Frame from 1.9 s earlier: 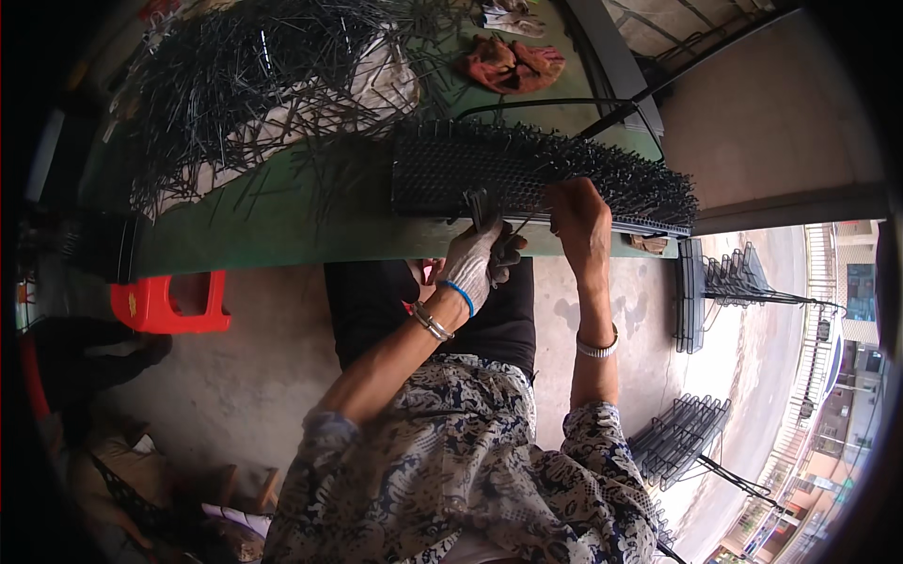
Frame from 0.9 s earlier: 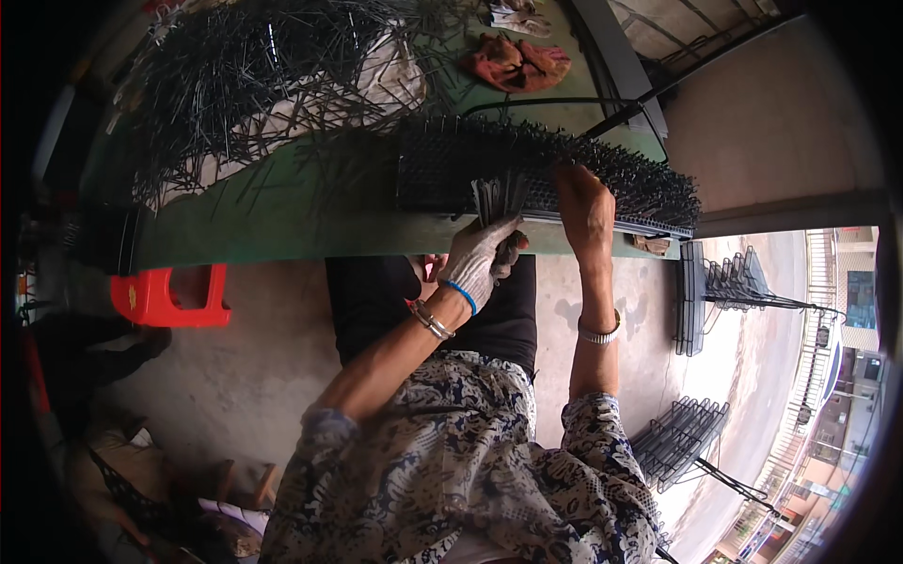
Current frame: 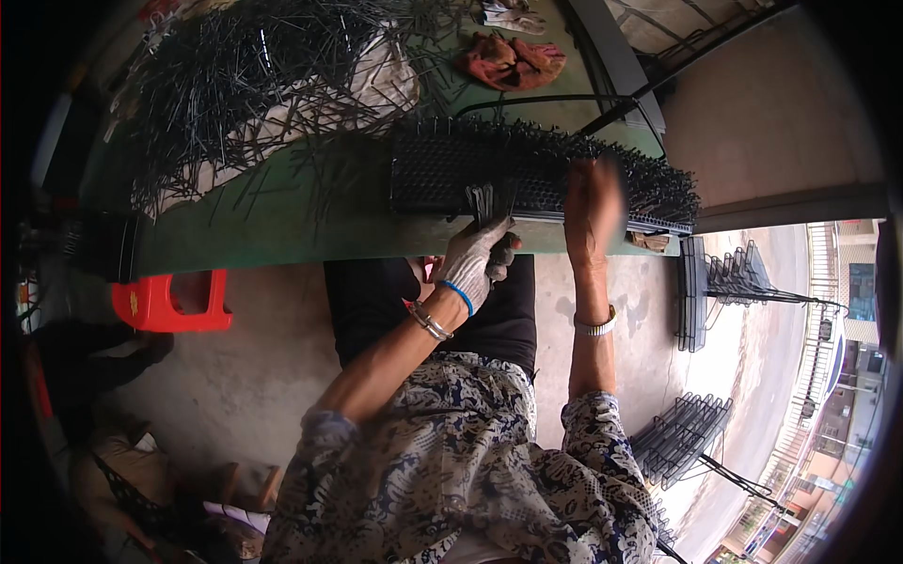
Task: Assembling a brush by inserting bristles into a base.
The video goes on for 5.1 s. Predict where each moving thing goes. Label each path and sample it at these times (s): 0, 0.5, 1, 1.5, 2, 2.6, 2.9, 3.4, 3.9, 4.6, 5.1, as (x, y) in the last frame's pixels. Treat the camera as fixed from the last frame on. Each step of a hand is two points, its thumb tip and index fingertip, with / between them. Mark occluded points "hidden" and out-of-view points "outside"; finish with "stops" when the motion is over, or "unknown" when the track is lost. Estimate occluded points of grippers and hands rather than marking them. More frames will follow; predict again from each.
bundle of thin dark bristles: (488, 206) (496, 208) (487, 205) (494, 211) (496, 214) (501, 215) (509, 220) (499, 218) (488, 213) stops
small pinch of dark bristles: hidden hidden hidden hidden hidden hidden (528, 221) (579, 193) hidden hidden (578, 189)
left hand: (506, 215)/(507, 226) (516, 222)/(518, 230) (505, 219)/(509, 229) (513, 226)/(519, 234) (511, 231)/(519, 239) (516, 232)/(525, 241) (522, 238)/(530, 246) (513, 232)/(521, 240) (506, 222)/(512, 228) stops
right hand: (579, 168)/(578, 164) (565, 174)/(564, 165) (591, 184)/(592, 185) (591, 164)/(592, 162) (590, 159)/(586, 156) (569, 167)/(573, 159) (543, 201)/(537, 202) (600, 187)/(596, 187) (601, 180)/(598, 179) (595, 171)/(597, 169) (591, 170)/(591, 166)

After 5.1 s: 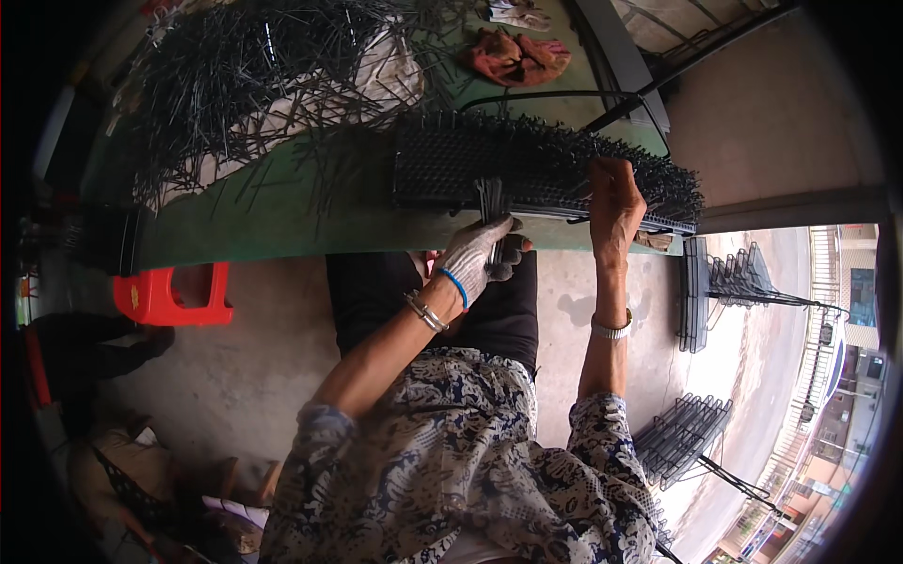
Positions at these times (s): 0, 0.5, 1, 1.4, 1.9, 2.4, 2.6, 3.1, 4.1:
bundle of thin dark bristles: (492, 202) (492, 203) (493, 206) (495, 208) (497, 206) (501, 204) (501, 202) (507, 207) (513, 219)
left hand: (507, 216)/(513, 226) (506, 218)/(513, 228) (508, 221)/(517, 232) (509, 223)/(517, 233) (512, 223)/(520, 234) (514, 220)/(522, 232) (515, 220)/(523, 232) (520, 224)/(526, 234) (525, 237)/(533, 250)
right hand: (595, 166)/(594, 163) (600, 166)/(600, 162) (605, 168)/(604, 161) (608, 171)/(604, 167) (593, 166)/(590, 160) (586, 173)/(585, 166) (582, 171)/(582, 165) (539, 215)/(535, 209) (557, 224)/(549, 231)

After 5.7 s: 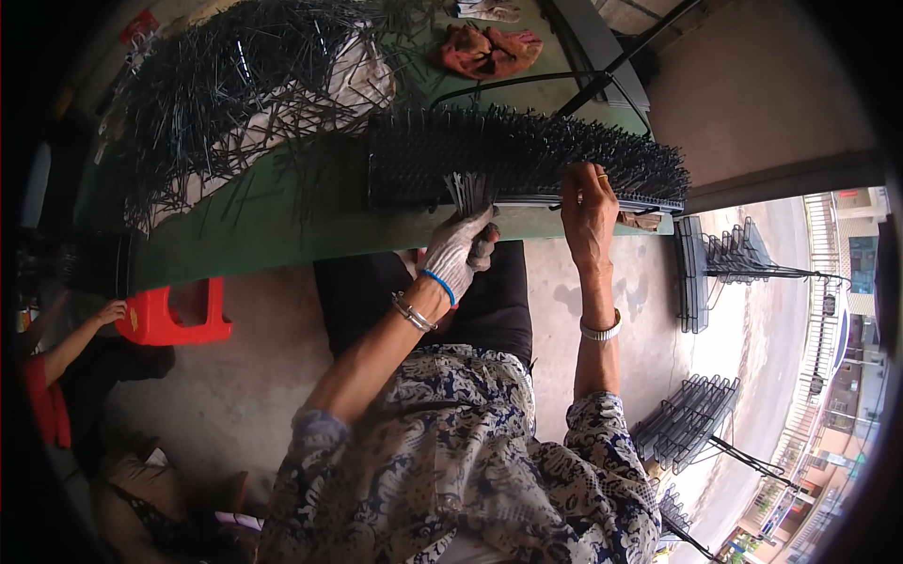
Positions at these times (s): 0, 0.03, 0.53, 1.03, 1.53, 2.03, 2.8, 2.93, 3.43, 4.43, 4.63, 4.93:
right hand: (574, 177)/(571, 174) (574, 177)/(571, 174) (568, 169)/(566, 166) (577, 166)/(574, 164) (571, 165)/(569, 165) (565, 177)/(564, 172) (528, 190)/(525, 178) (517, 192)/(514, 192) (556, 139)/(559, 139) (500, 171)/(500, 177) (502, 187)/(499, 187) (540, 135)/(543, 136)

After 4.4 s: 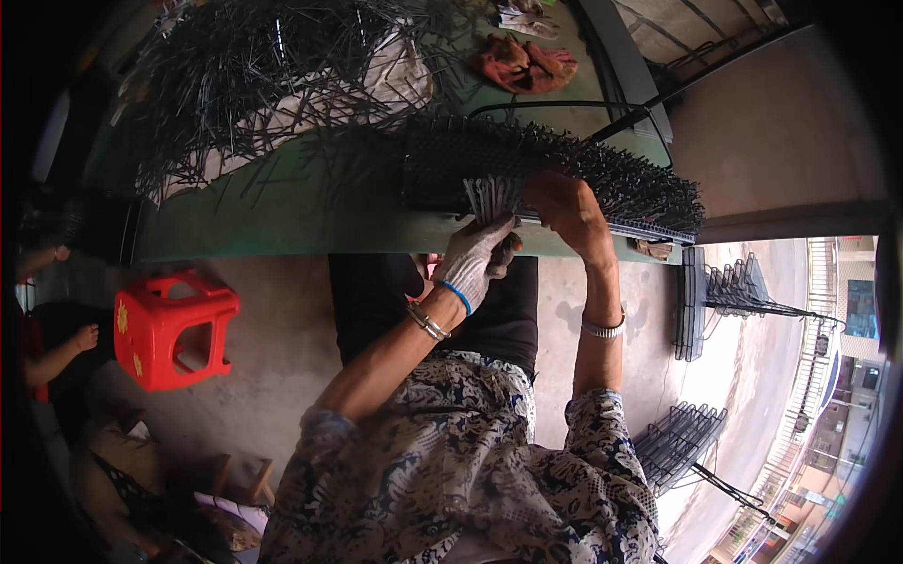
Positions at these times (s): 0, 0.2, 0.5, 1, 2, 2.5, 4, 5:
right hand: (534, 187)/(532, 192) (535, 203)/(531, 202) (577, 157)/(579, 158) (557, 146)/(559, 145) (579, 151)/(578, 149) (553, 155)/(554, 151) (572, 149)/(576, 146) (534, 202)/(529, 206)

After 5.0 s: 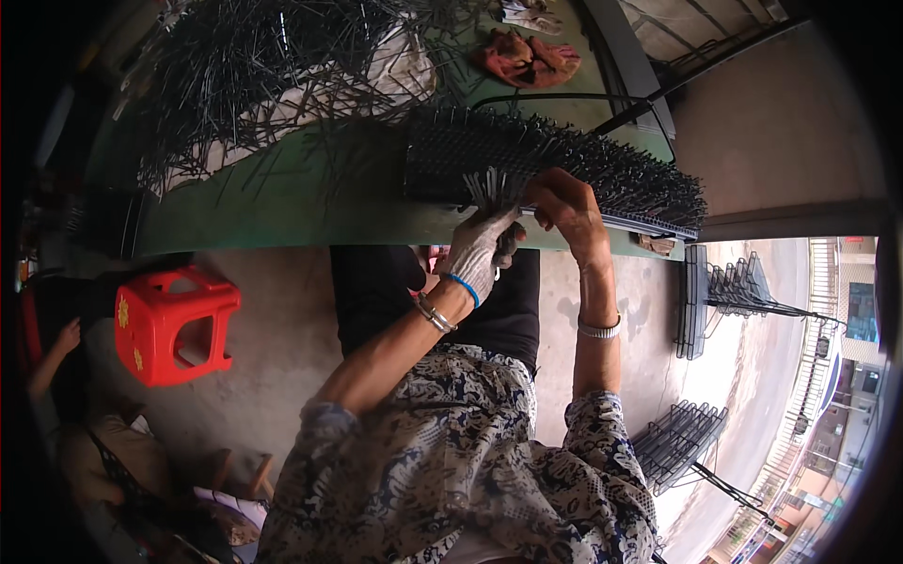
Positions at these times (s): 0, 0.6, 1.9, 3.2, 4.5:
right hand: (534, 193)/(528, 197) (545, 181)/(542, 186) (568, 155)/(567, 154) (581, 164)/(581, 160) (577, 157)/(580, 155)

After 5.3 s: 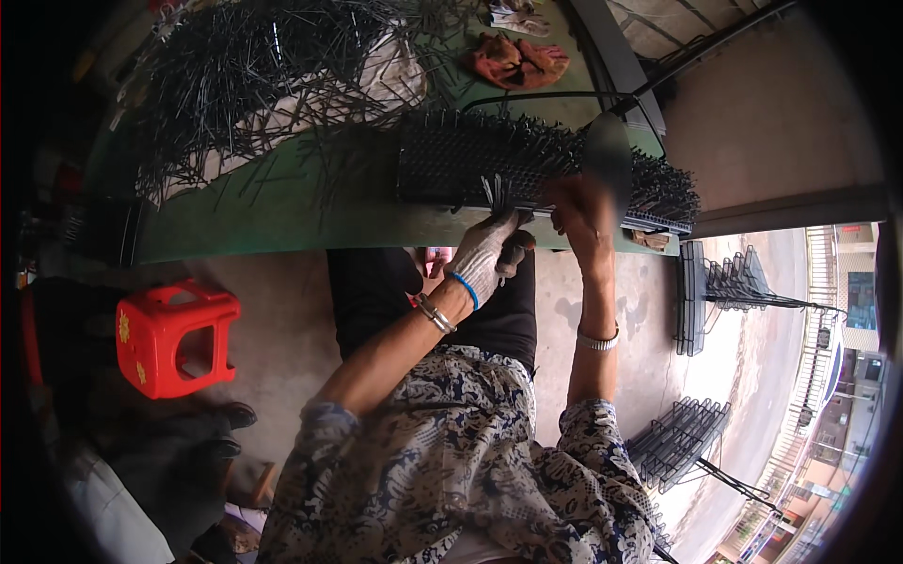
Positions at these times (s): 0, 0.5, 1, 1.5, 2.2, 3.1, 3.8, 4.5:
right hand: (555, 190)/(550, 188) (584, 167)/(584, 161) (545, 189)/(545, 194) (550, 188)/(544, 190) (596, 171)/(595, 167) (589, 194)/(589, 193) (570, 184)/(573, 179) (602, 185)/(603, 185)

